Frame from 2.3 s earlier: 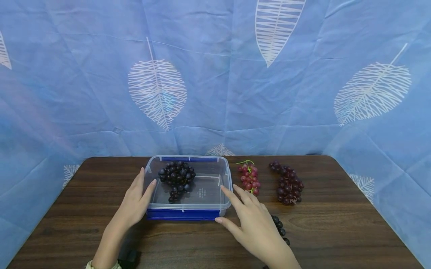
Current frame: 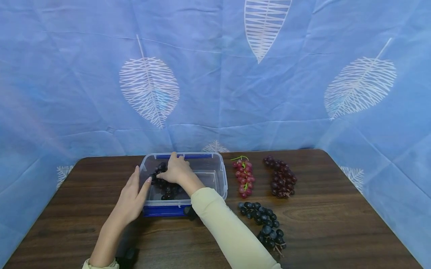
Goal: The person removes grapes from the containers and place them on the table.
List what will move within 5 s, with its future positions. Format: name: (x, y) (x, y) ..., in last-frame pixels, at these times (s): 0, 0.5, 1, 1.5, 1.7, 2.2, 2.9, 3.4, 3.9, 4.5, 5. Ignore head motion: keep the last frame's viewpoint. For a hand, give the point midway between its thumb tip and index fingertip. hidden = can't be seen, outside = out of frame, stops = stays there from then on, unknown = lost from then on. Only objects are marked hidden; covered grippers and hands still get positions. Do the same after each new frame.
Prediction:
dark purple grape bunch: (165, 178) (164, 185) (161, 185) (161, 184) (161, 183) (165, 176) (169, 165) (179, 163) (204, 164) (250, 173) (278, 184)
right hand: (170, 164) (165, 177) (163, 184) (164, 180) (164, 179) (170, 172) (173, 160) (183, 157) (206, 160) (249, 170) (277, 180)

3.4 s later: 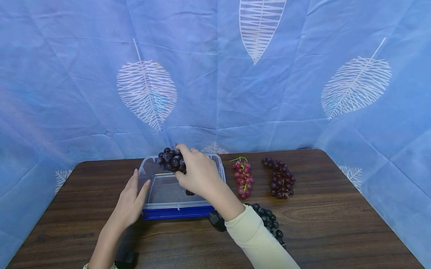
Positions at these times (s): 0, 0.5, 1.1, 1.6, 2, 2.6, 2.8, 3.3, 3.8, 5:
dark purple grape bunch: (176, 164) (201, 164) (247, 173) (276, 184) (290, 197) (300, 216) (301, 218) stops
right hand: (181, 159) (203, 161) (246, 170) (275, 180) (291, 192) (299, 209) (301, 212) (302, 210) (304, 208) (307, 208)

